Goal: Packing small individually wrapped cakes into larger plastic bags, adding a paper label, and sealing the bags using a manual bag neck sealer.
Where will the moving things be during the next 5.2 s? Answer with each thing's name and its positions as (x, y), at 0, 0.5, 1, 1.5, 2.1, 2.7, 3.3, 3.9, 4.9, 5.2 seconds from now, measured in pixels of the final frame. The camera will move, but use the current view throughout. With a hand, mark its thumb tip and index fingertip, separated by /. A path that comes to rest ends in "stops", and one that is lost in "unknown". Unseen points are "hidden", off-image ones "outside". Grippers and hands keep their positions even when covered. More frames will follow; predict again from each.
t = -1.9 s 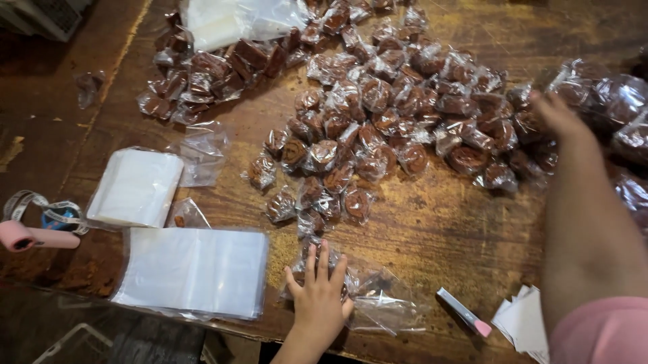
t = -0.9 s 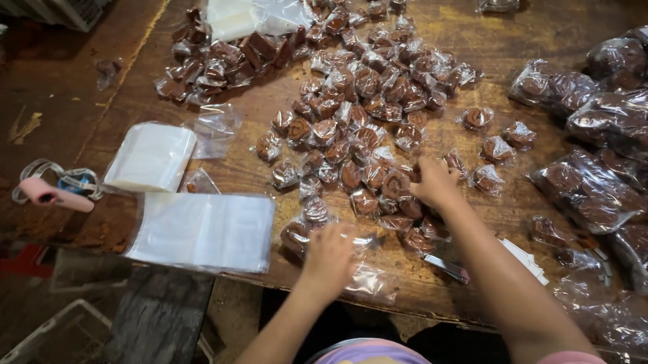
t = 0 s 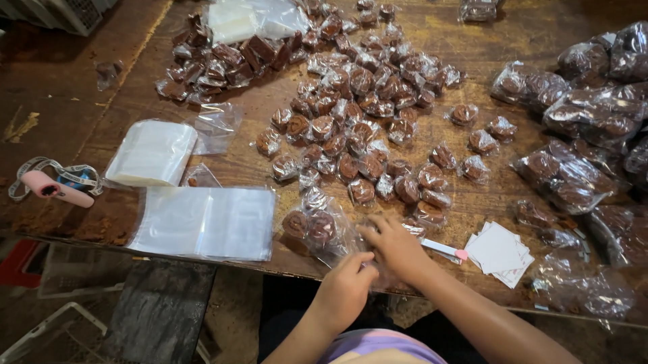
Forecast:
handful of wrapped cakes: (395, 235) (388, 279) (349, 243) hidden hidden hidden hidden hidden hidden hidden
wrapped round chocolate cake: (413, 227) (413, 227) (413, 227) (413, 227) (412, 228) (403, 247) (389, 258) (362, 236) hidden hidden
left hand: (367, 274)/(370, 275) (367, 292)/(384, 260) (368, 278)/(377, 265) (351, 255)/(345, 226) (354, 254)/(350, 227) (371, 264)/(371, 235) (367, 273)/(379, 232) (398, 264)/(408, 227) (367, 272)/(370, 231) (364, 269)/(368, 227)
right hand: (376, 250)/(359, 226) (385, 265)/(377, 265) (351, 255)/(346, 230) (350, 278)/(363, 269) (405, 245)/(418, 207) (396, 250)/(399, 219) (389, 250)/(381, 248) (382, 235)/(382, 221) (370, 276)/(355, 268) (370, 276)/(360, 273)

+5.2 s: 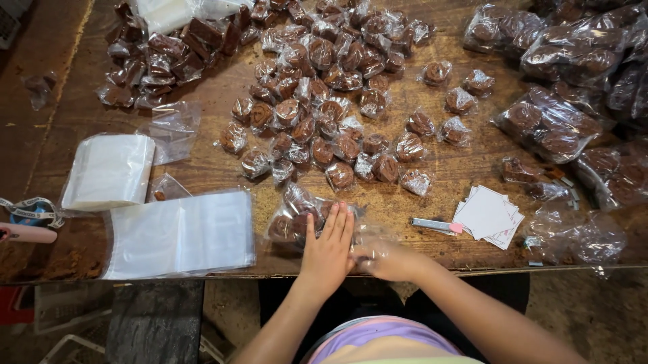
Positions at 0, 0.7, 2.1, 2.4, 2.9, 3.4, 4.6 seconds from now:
clear plastic bag of cakes: (322, 224) (319, 225) (315, 228) (315, 227) (323, 232) (325, 227) (358, 262)
white paper label: hidden (479, 208) (347, 229) (344, 224) (334, 224) (320, 227) hidden
left hand: (353, 256)/(350, 213) (359, 240)/(340, 205) (384, 254)/(380, 223) (391, 256)/(390, 226) (322, 270)/(310, 214) (326, 264)/(350, 228) (345, 231)/(349, 206)
right hand: (359, 264)/(348, 263) (469, 222)/(469, 216) (374, 240)/(368, 231) (367, 223)/(367, 218) (351, 226)/(350, 221) (374, 249)/(352, 241) (381, 251)/(378, 254)

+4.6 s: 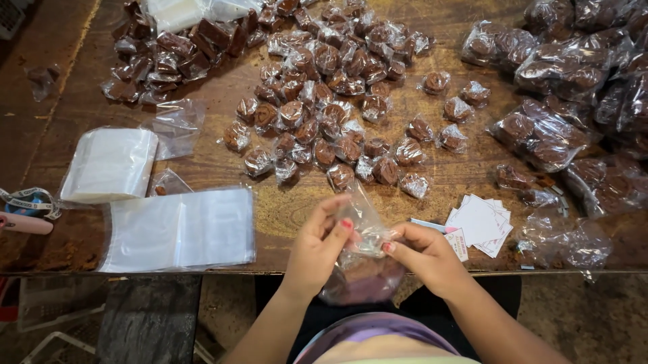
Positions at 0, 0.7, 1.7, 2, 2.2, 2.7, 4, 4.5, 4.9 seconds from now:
clear plastic bag of cakes: (362, 258) (381, 248) (381, 244) (375, 238) (374, 238) (380, 230) hidden hidden hidden
small metal stapler with pink tip: (430, 225) hidden (458, 204) (404, 260) (398, 242) (405, 230) (416, 231) stops
left hand: (351, 227)/(355, 204) (373, 242)/(387, 228) (376, 258)/(376, 228) (372, 251)/(376, 241) (380, 251)/(378, 247) (383, 249)/(381, 246) (261, 226)/(259, 219) (239, 235)/(242, 227) (233, 236)/(241, 226)
right hand: (385, 249)/(381, 251) (391, 236)/(390, 207) (431, 200)/(440, 204) (388, 251)/(388, 251) (380, 228)/(396, 250) (406, 224)/(390, 238) unknown

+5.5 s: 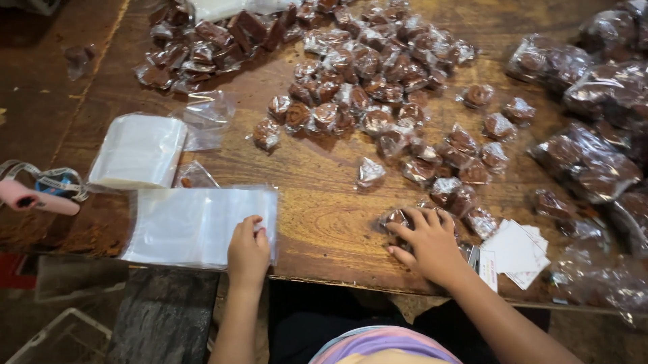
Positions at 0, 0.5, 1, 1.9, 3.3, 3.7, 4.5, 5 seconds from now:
second clear plastic bag: (202, 226) (206, 226) (210, 228) (207, 227) (340, 225) (342, 222) (366, 241) (370, 240)
handful of wrapped cakes: (397, 223) (395, 224) (446, 223) (392, 264) hidden hidden hidden (367, 232)
wrapped round chocolate cake: hidden hidden hidden (450, 270) (447, 243) (420, 248) hidden hidden
left hand: (261, 231)/(259, 221) (258, 229)/(260, 225) (256, 231)/(260, 226) (254, 232)/(259, 216) (384, 285)/(384, 250) (380, 280)/(381, 257) (389, 283)/(394, 237) (387, 276)/(398, 237)
right hand: (391, 251)/(391, 228) (394, 244)/(394, 216) (462, 227)/(450, 211) (389, 284)/(382, 252) (446, 245)/(445, 227) (419, 262)/(414, 227) (388, 249)/(381, 234) (434, 232)/(447, 201)

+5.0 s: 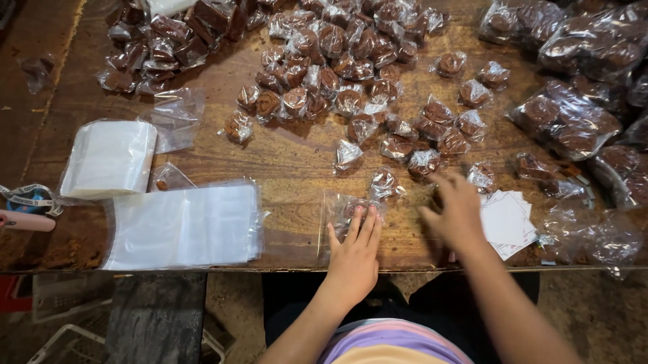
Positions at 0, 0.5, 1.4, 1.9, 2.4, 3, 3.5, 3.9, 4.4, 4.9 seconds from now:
second clear plastic bag: (349, 222) (348, 218) (346, 222) (346, 224) (337, 224) (372, 244) (371, 244) (368, 241) (368, 242) (373, 240)
pair of wrapped chocolate cakes: (468, 182) (473, 178) (406, 246) (380, 257) hidden hidden hidden hidden hidden hidden
left hand: (373, 257)/(381, 216) (367, 254)/(381, 224) (360, 257)/(371, 220) (364, 263)/(379, 222) (380, 272)/(399, 236) (334, 206)/(328, 201) (346, 213)/(337, 192) (361, 219)/(360, 198) (361, 216)/(356, 188) (372, 224)/(362, 190)
right hand: (418, 208)/(428, 175) (466, 174)/(482, 168) (408, 251)/(392, 220) (383, 236)/(373, 220) (373, 239)/(367, 222) (361, 245)/(352, 221) (353, 262)/(343, 237) (358, 239)/(355, 216) (366, 259)/(360, 246) (422, 282)/(394, 263)

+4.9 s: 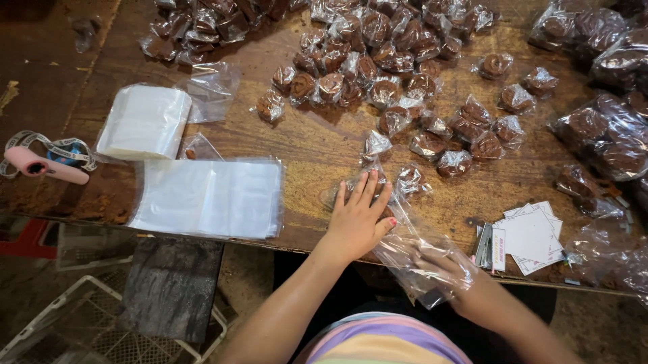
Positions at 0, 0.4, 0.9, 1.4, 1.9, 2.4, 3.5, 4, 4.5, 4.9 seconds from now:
second clear plastic bag: (395, 235) (379, 211) (349, 205) (349, 201) (348, 200) (347, 203) (352, 210) (345, 205) stops
wrapped round chocolate cake: (410, 182) (411, 186) (445, 176) (438, 220) hidden hidden hidden hidden hidden hidden
wrapped round chocolate cake: (454, 163) (454, 163) (452, 163) (447, 221) hidden hidden hidden hidden hidden hidden
pair of wrapped chocolate cakes: (429, 138) (429, 138) (429, 138) (429, 138) (429, 138) (429, 138) (429, 138) (429, 138) (427, 138) (419, 172)
left hand: (396, 219)/(390, 184) (389, 236)/(380, 181) (381, 230)/(378, 209) (390, 233)/(395, 222) (375, 252)/(397, 221) (395, 249)/(423, 219) (369, 227)/(360, 194) stops
right hand: (440, 283)/(414, 260) (424, 212)/(409, 180) (439, 171)/(452, 158) (449, 221)/(421, 206) (367, 225)/(367, 206) (376, 220)/(374, 210) (370, 249)/(367, 234) (385, 247)/(359, 235) (420, 150)/(425, 127) (413, 185)/(408, 152)

